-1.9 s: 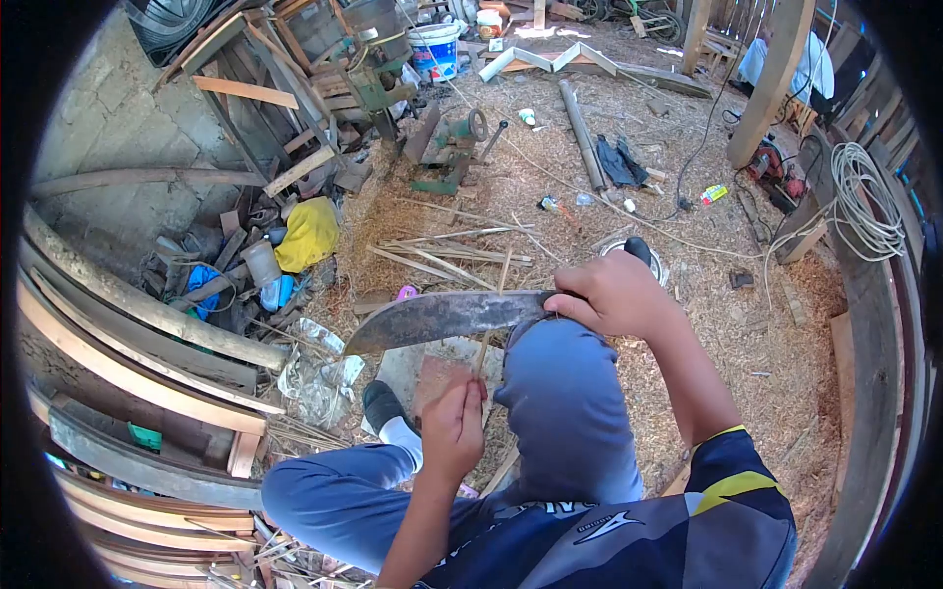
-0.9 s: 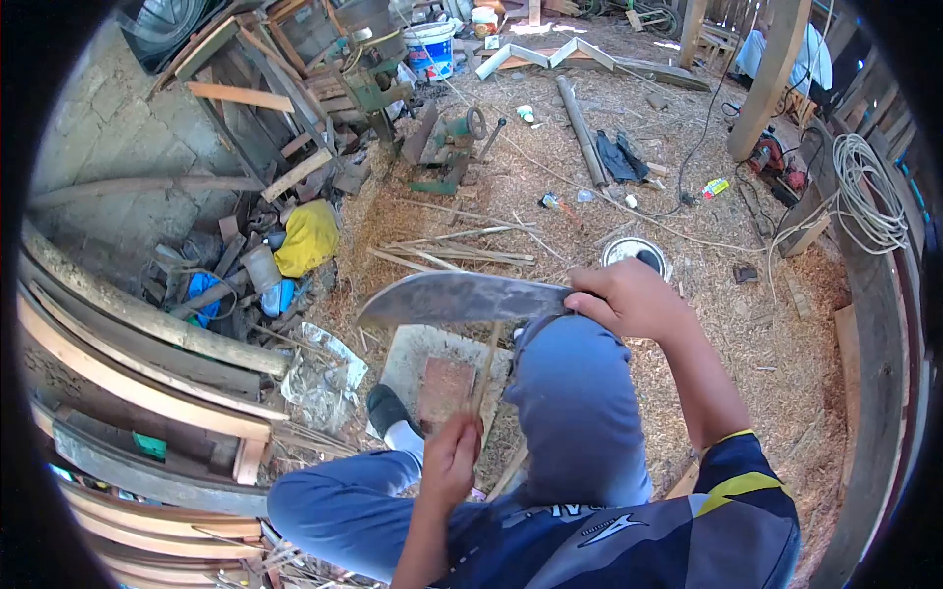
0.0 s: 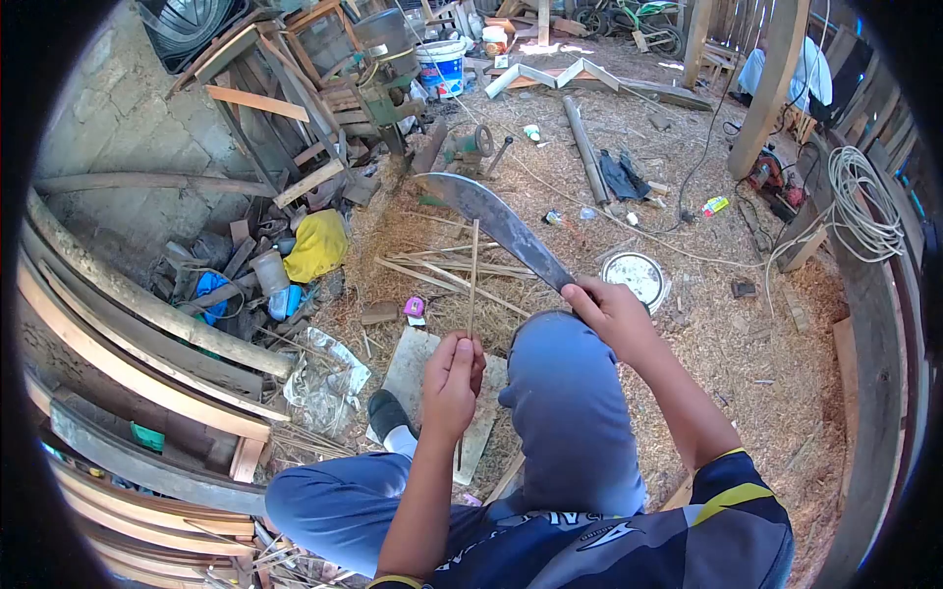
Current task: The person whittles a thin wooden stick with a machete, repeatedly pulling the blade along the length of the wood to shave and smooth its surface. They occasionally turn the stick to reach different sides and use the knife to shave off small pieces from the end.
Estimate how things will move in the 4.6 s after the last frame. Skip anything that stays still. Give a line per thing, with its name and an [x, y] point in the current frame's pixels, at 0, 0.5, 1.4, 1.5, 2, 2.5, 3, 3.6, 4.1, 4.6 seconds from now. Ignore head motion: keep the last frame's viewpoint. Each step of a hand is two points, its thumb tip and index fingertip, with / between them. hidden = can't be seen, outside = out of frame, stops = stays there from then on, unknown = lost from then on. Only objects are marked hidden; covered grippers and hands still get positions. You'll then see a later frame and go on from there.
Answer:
machete with black handle: [508, 233] [485, 286] [487, 294] [485, 298] [523, 271] [502, 280] [504, 173] [280, 151] [289, 160] [305, 182]
thin wooden stick: [470, 327] [490, 321] [497, 344] [503, 345] [476, 388] [479, 387] [412, 372] [336, 369] [338, 359] [372, 386]
left hand: [466, 336]/[477, 354] [485, 332]/[496, 340] [492, 365]/[496, 363] [496, 361]/[500, 357] [470, 410]/[473, 409] [472, 405]/[476, 404] [405, 390]/[424, 394] [332, 379]/[355, 378] [341, 367]/[358, 351] [353, 372]/[376, 356]
right hand: [565, 289]/[572, 303] [551, 305]/[571, 305] [560, 306]/[577, 306] [555, 310]/[575, 307] [588, 296]/[599, 305] [577, 301]/[589, 307] [554, 263]/[577, 264] [301, 249]/[310, 247] [299, 232]/[306, 234] [311, 238]/[316, 243]

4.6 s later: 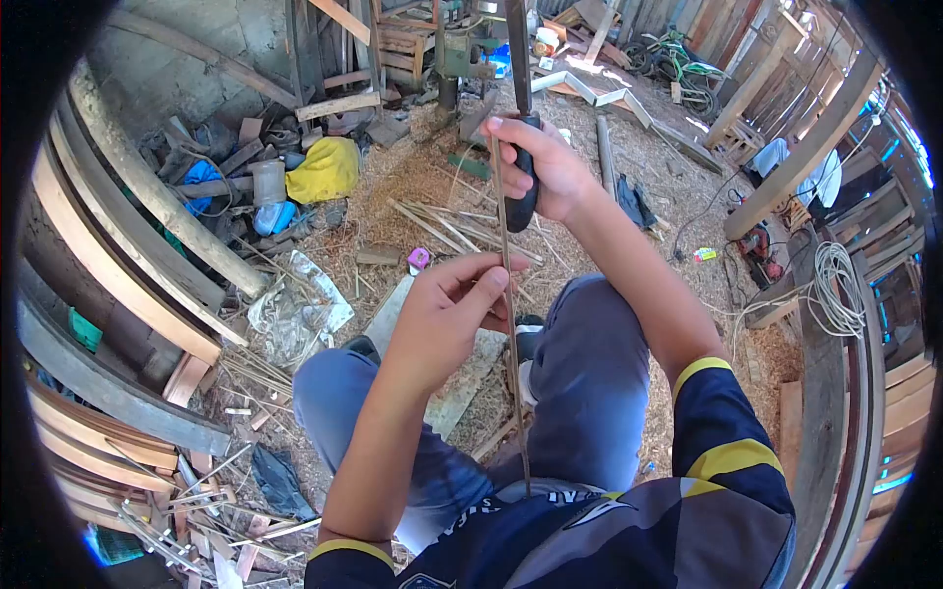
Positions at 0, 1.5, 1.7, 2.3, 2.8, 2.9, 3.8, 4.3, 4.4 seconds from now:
machete with black handle: [520, 74] [527, 108] [534, 105] [526, 107] [524, 95] [521, 97] [522, 89] [515, 84] [514, 83]
thin wooden stick: [508, 294] [521, 323] [523, 318] [533, 326] [526, 318] [527, 317] [539, 315] [530, 312] [528, 311]
left hand: [506, 272]/[524, 265] [525, 322]/[532, 287] [525, 324]/[530, 294] [537, 330]/[539, 310] [530, 322]/[533, 300] [529, 322]/[535, 301] [538, 326]/[543, 306] [533, 324]/[537, 303] [529, 321]/[536, 300]
right hand: [494, 125]/[487, 132] [511, 147]/[496, 160] [521, 150]/[498, 155] [513, 160]/[499, 168] [518, 161]/[509, 166] [516, 162]/[507, 167] [518, 153]/[518, 167] [516, 148]/[515, 161] [511, 150]/[516, 157]

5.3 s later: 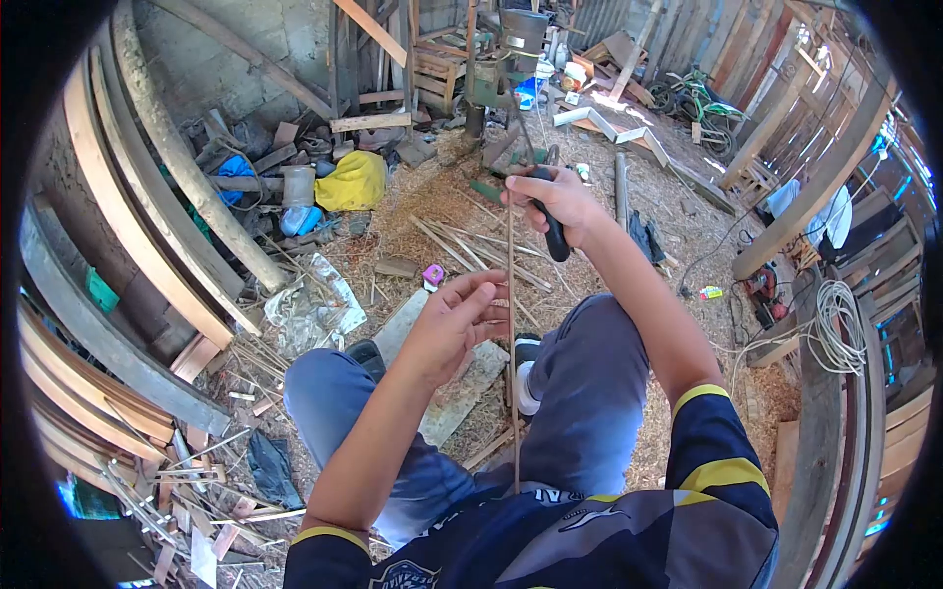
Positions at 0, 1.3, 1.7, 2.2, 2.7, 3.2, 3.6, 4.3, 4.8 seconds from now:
machete with black handle: [529, 147] [518, 219] [526, 222] [538, 228] [547, 281] [451, 365] [421, 376] [410, 371] [415, 367]
thin wooden stick: [513, 336] [403, 236] [429, 312] [438, 321] [426, 323] [412, 363] [395, 365] [375, 364] [384, 363]
left hand: [497, 293]/[503, 276] [390, 215]/[393, 212] [441, 286]/[439, 281] [444, 299]/[442, 295] [417, 304]/[414, 293] [408, 363]/[409, 354] [396, 367]/[396, 360] [368, 366]/[369, 362] [374, 367]/[376, 364]
right hand: [511, 181]/[512, 186] [516, 244]/[522, 253] [535, 253]/[542, 260] [544, 260]/[550, 264] [569, 309]/[581, 314] [464, 398]/[475, 399] [442, 415]/[447, 408] [428, 389]/[438, 396] [436, 385]/[447, 397]

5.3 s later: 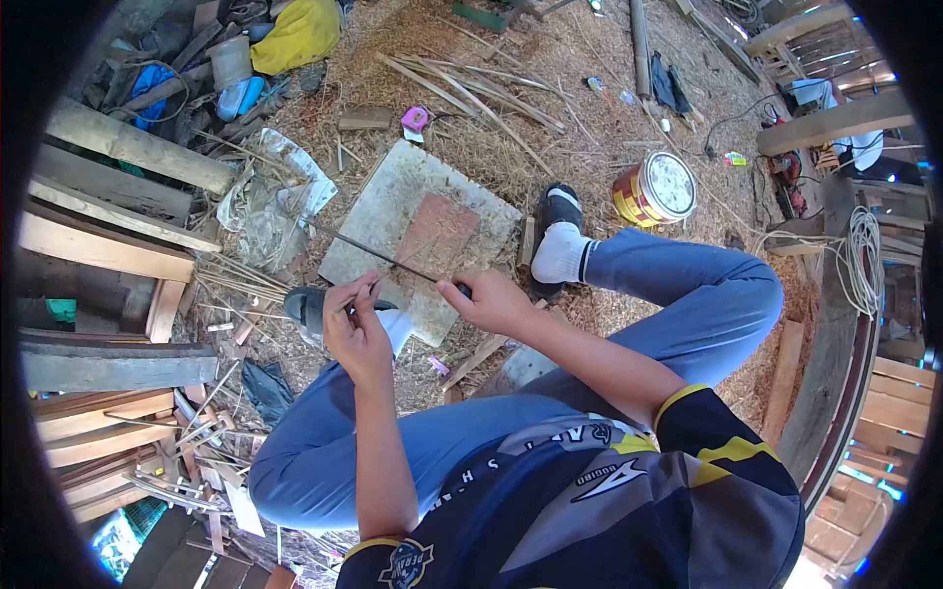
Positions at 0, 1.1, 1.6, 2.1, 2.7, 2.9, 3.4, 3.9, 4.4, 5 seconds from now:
machete with black handle: [405, 268] [511, 186] [652, 56] [865, 144] [862, 109] [840, 101] [827, 93] [858, 90] [690, 140] [652, 167]
thin wooden stick: [376, 280] [354, 256] [355, 241] [594, 190] hidden hidden outside outside [727, 27] [759, 94]
left hand: [363, 289]/[361, 285] [271, 309]/[270, 305] [169, 387]/[167, 371] [54, 268]/[67, 222] outside [717, 25]/[700, 13] [709, 50]/[709, 14] [678, 51]/[674, 34] [674, 132]/[670, 132] [672, 174]/[670, 163]
right hand: [442, 288]/[459, 295] [504, 210]/[511, 239] [625, 103]/[605, 125] [816, 259]/[799, 251] [788, 179]/[783, 165] [746, 188]/[739, 177] [730, 192]/[721, 186] [859, 184]/[831, 190] [743, 202]/[747, 186] [715, 190]/[708, 170]

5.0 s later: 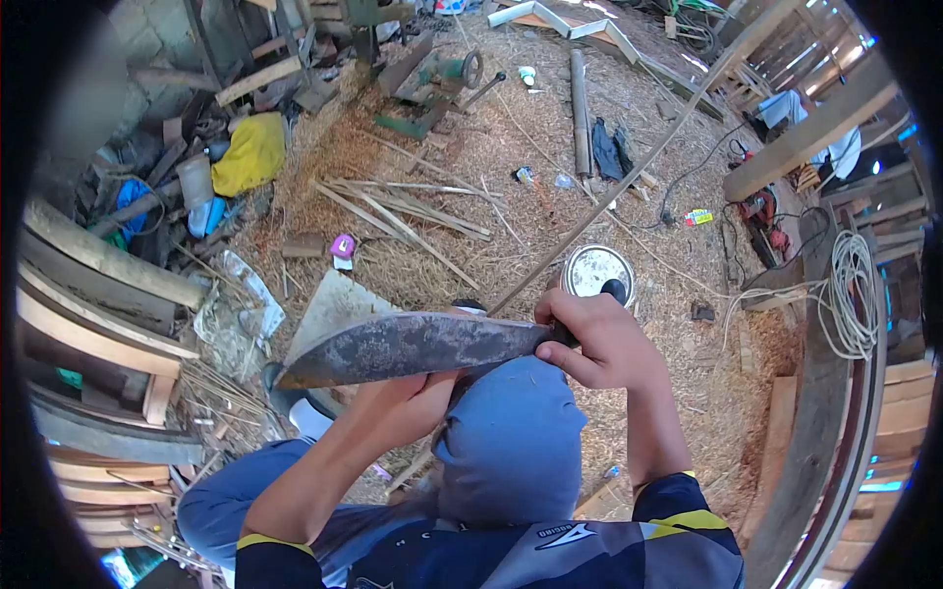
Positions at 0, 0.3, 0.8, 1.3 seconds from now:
machete with black handle: [449, 343] [436, 351] [437, 371] [432, 385]
thin wooden stick: [619, 191] [582, 194] [587, 210] [583, 229]
left hand: [463, 354]/[474, 334] [452, 356]/[466, 337] [451, 378]/[461, 367] [452, 375]/[473, 361]
right hand: [539, 354]/[546, 320] [522, 353]/[534, 331] [517, 354]/[537, 334] [509, 359]/[539, 333]

